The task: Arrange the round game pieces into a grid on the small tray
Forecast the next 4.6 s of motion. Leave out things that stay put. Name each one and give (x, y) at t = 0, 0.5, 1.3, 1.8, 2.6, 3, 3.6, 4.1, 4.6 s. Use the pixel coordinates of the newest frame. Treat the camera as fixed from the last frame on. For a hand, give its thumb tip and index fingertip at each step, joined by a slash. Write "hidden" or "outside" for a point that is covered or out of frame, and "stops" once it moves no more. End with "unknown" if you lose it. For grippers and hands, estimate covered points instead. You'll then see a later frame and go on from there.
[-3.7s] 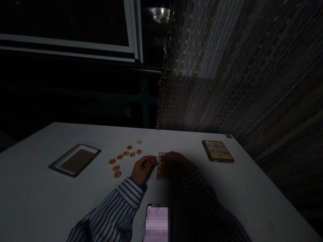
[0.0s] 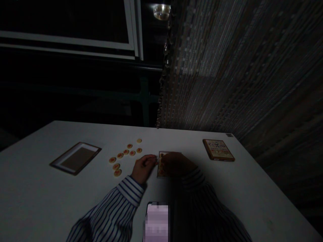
left hand: (157, 160)/(156, 157) (157, 159)/(156, 157) (156, 159)/(155, 158) (156, 161)/(156, 160) (148, 177)/(151, 173) (145, 181)/(149, 175) (125, 178)/(128, 177) (117, 176)/(115, 171) (118, 177)/(115, 171)
right hand: (165, 166)/(165, 165) (167, 162)/(167, 161) (171, 155)/(169, 154) (173, 154)/(170, 153) (171, 156)/(168, 156) (164, 156)/(163, 157) (157, 155)/(155, 153) (132, 162)/(131, 159) (122, 172)/(117, 168)

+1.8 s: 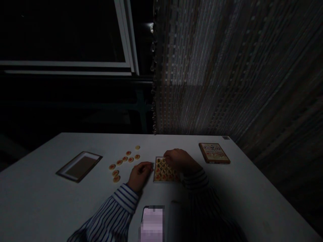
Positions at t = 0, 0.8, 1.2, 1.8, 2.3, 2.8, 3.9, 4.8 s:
left hand: (152, 166)/(152, 165) (145, 182)/(149, 178) (142, 186)/(146, 180) (123, 183)/(126, 182) (116, 183)/(115, 178) (117, 184)/(115, 178) (116, 182)/(116, 178) (116, 178)/(116, 174)
right hand: (167, 158)/(165, 158) (165, 160)/(164, 160) (159, 160)/(159, 162) (152, 160)/(150, 158) (129, 167)/(128, 165) (120, 178)/(116, 174) (120, 181)/(115, 175) (123, 174)/(117, 171)

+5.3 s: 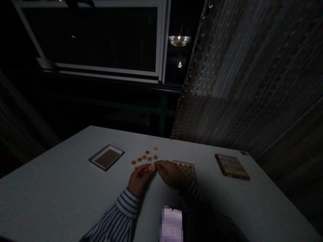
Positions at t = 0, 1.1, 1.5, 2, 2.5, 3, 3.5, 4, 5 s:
round wooden game piece with red character: (152, 168) (169, 166) (169, 167) (171, 169) hidden hidden hidden hidden hidden
left hand: (153, 169)/(152, 165) (170, 165)/(169, 164) (168, 165)/(169, 164) (170, 167)/(172, 166) (171, 173)/(172, 170) stops
right hand: (158, 167)/(153, 165) (174, 165)/(170, 165) (171, 169)/(170, 167) (171, 171)/(171, 169) (183, 169)/(181, 164) (181, 175)/(183, 174) (182, 175)/(182, 173) (183, 177)/(184, 176) (182, 177)/(184, 177)

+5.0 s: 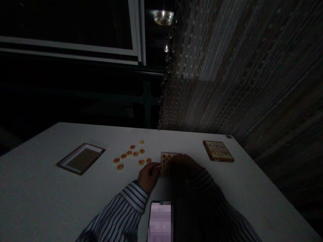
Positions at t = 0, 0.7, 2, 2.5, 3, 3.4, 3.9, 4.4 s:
left hand: (158, 168)/(160, 165) (158, 168)/(160, 165) (156, 168)/(157, 165) (148, 167)/(150, 163) (121, 167)/(121, 165) (122, 168)/(121, 163) stops
right hand: (170, 169)/(173, 168) (171, 168)/(173, 167) (173, 160)/(171, 158) (173, 157)/(171, 156) (163, 158)/(159, 156) (139, 168)/(138, 167) (135, 171)/(132, 169) (135, 171)/(132, 169)

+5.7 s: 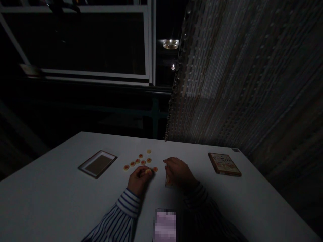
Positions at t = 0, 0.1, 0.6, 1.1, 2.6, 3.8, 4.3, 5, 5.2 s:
round wooden game piece with red character: (148, 172) (151, 170) (158, 165) (165, 171) hidden hidden hidden hidden hidden
left hand: (152, 171)/(149, 170) (155, 170)/(152, 168) (162, 165)/(160, 164) (164, 169)/(163, 169) (166, 173)/(166, 171) (167, 177)/(168, 174) stops
right hand: (167, 167)/(163, 162) (167, 167)/(164, 161) (174, 163)/(170, 157) (172, 168)/(168, 165) (180, 172)/(179, 168) (182, 177)/(182, 176) (181, 178)/(182, 177) (180, 177)/(179, 175) (178, 178)/(177, 176)

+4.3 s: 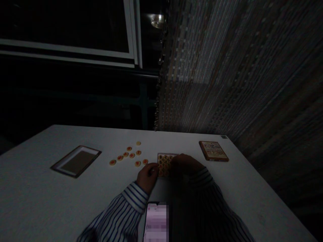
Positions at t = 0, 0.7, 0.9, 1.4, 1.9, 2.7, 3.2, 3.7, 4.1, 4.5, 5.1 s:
left hand: (158, 169)/(159, 166) (158, 168)/(159, 166) (158, 168)/(159, 166) (157, 169)/(159, 166) (157, 169)/(158, 166) (157, 169)/(158, 167) (154, 167)/(156, 164) (140, 162)/(139, 159) (139, 167)/(138, 160) (139, 166)/(138, 160) (138, 164)/(137, 159)
right hand: (173, 168)/(173, 167) (171, 167)/(171, 166) (169, 168)/(168, 166) (175, 161)/(174, 161) (182, 159)/(182, 158) (181, 161)/(180, 160) (178, 157)/(177, 155) (164, 162)/(163, 161) (160, 175)/(156, 169) (159, 177)/(155, 172) (159, 177)/(155, 172)

